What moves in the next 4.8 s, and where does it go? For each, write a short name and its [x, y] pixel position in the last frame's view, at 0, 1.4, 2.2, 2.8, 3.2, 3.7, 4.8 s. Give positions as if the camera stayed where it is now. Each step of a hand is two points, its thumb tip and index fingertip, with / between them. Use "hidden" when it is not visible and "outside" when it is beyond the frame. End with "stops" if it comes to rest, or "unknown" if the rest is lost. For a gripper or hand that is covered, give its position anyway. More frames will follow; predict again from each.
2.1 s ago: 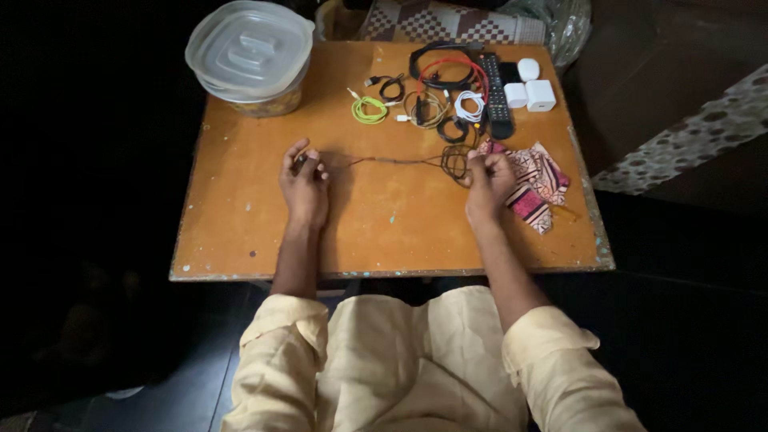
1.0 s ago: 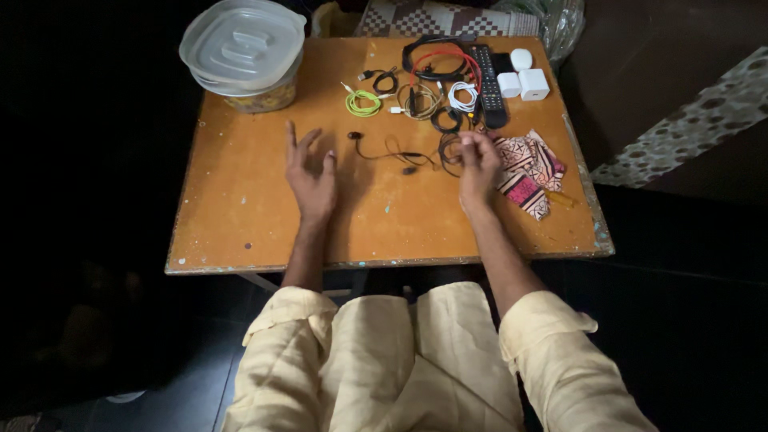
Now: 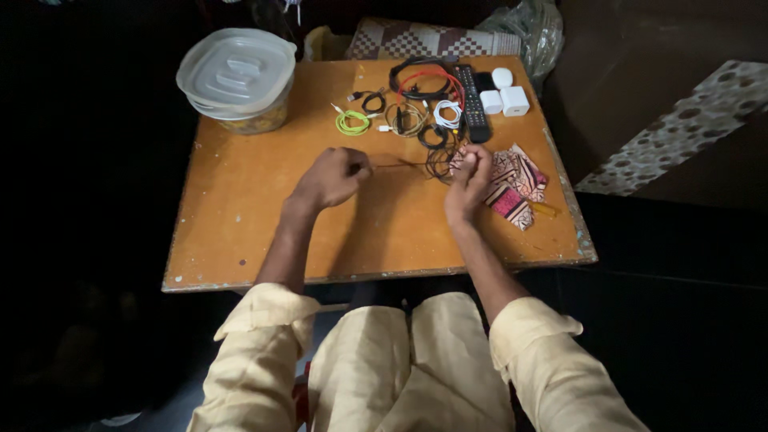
black wired earphones: [420, 166] [394, 158] [371, 197] [362, 197] [334, 217] [326, 209] [339, 198]
left hand: [366, 172]/[368, 170] [340, 153]/[349, 164] [411, 201]/[422, 207] [425, 200]/[438, 205] [414, 189]/[422, 186] [374, 144]/[379, 135] [311, 162]/[328, 179]
right hand: [470, 155]/[467, 149] [435, 168]/[431, 161] [320, 106]/[313, 103] [281, 124]/[258, 121] [403, 134]/[398, 126] [409, 181]/[400, 184] [435, 186]/[428, 183]

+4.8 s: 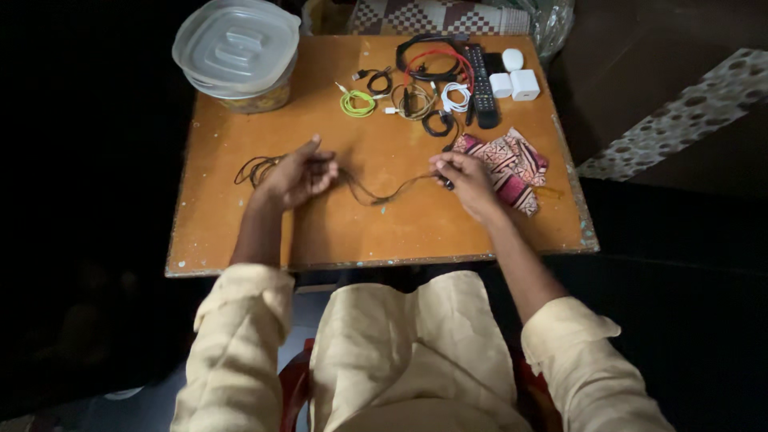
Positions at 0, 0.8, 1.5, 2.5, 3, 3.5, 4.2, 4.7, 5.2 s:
black wired earphones: [342, 175] [319, 166] [314, 169] stops
pink patterned cloth: [509, 167] [509, 167] [509, 167] [509, 167] [509, 167] [509, 167] [486, 169] [489, 172] [479, 185]
small black earbud tip: hidden hidden hidden hidden [420, 175] [402, 191] stops
left hand: [315, 137]/[331, 155] [363, 155]/[371, 165] [388, 180]/[389, 170] [399, 186]/[399, 178] [394, 177]/[394, 167] [387, 174]/[388, 163] [393, 168]/[392, 159] [392, 175]/[391, 165] [394, 179]/[392, 168]
right hand: [439, 166]/[432, 163] [402, 206]/[403, 175] [410, 177]/[408, 164] [411, 179]/[410, 170] [423, 170]/[424, 156] [449, 171]/[437, 163] [490, 169]/[483, 154] [503, 202]/[504, 179] [508, 175]/[495, 169]

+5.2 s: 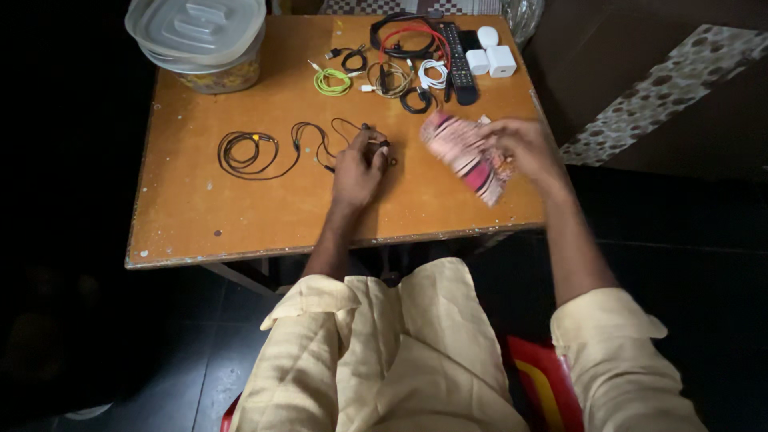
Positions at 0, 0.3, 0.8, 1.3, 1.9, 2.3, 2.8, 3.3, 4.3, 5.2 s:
pink patterned cloth: [469, 154] [461, 157] [464, 154] [464, 154] [464, 154] [455, 155] [427, 179] [422, 171] [418, 166] [418, 164]
yellow screwdriver: hidden hidden [519, 143] [561, 123] [514, 136] [520, 139] [527, 143] stops
left hand: [383, 150]/[380, 140] [383, 151]/[380, 139] [384, 148]/[381, 137] [375, 138]/[374, 126] [377, 140]/[374, 129] [379, 143]/[376, 132] [391, 133]/[390, 120] [399, 121]/[401, 108] stops
right hand: [497, 141]/[483, 136] [502, 171]/[501, 157] [520, 149]/[522, 140] [568, 131]/[557, 135] [513, 146]/[514, 139] [472, 146]/[470, 137] [428, 122]/[432, 134] [420, 117]/[418, 100] [410, 111]/[411, 101] [415, 112]/[412, 101]

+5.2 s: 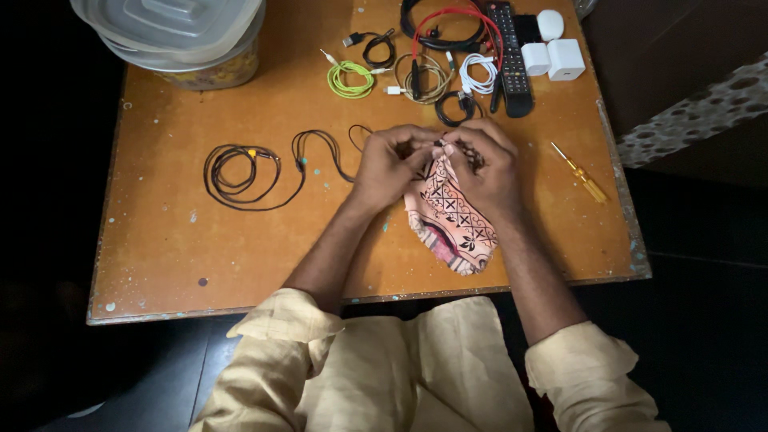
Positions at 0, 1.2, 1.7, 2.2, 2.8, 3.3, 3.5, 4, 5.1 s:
right hand: [454, 148]/[452, 135] [453, 144]/[452, 131] [450, 148]/[450, 137] [464, 139]/[464, 127] [453, 147]/[451, 138] [454, 144]/[449, 139] [467, 138]/[467, 124] [463, 143]/[462, 134] [454, 153]/[451, 150]

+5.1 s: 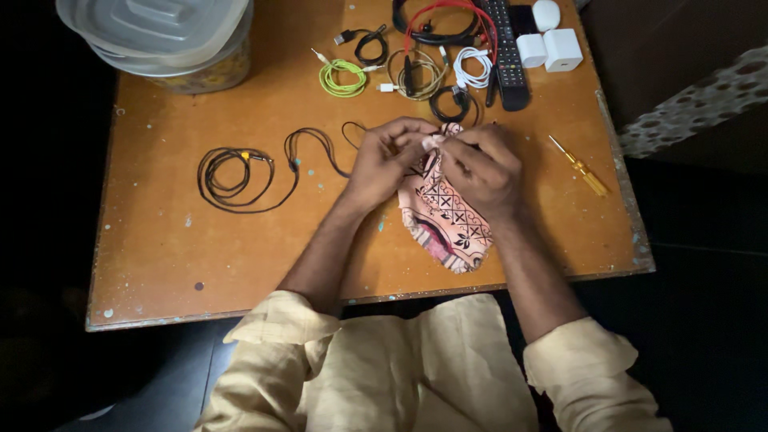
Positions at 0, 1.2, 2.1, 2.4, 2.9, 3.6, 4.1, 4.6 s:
right hand: [449, 147]/[445, 144] [459, 137]/[457, 127] [459, 132]/[459, 127] [455, 142]/[452, 132] stops

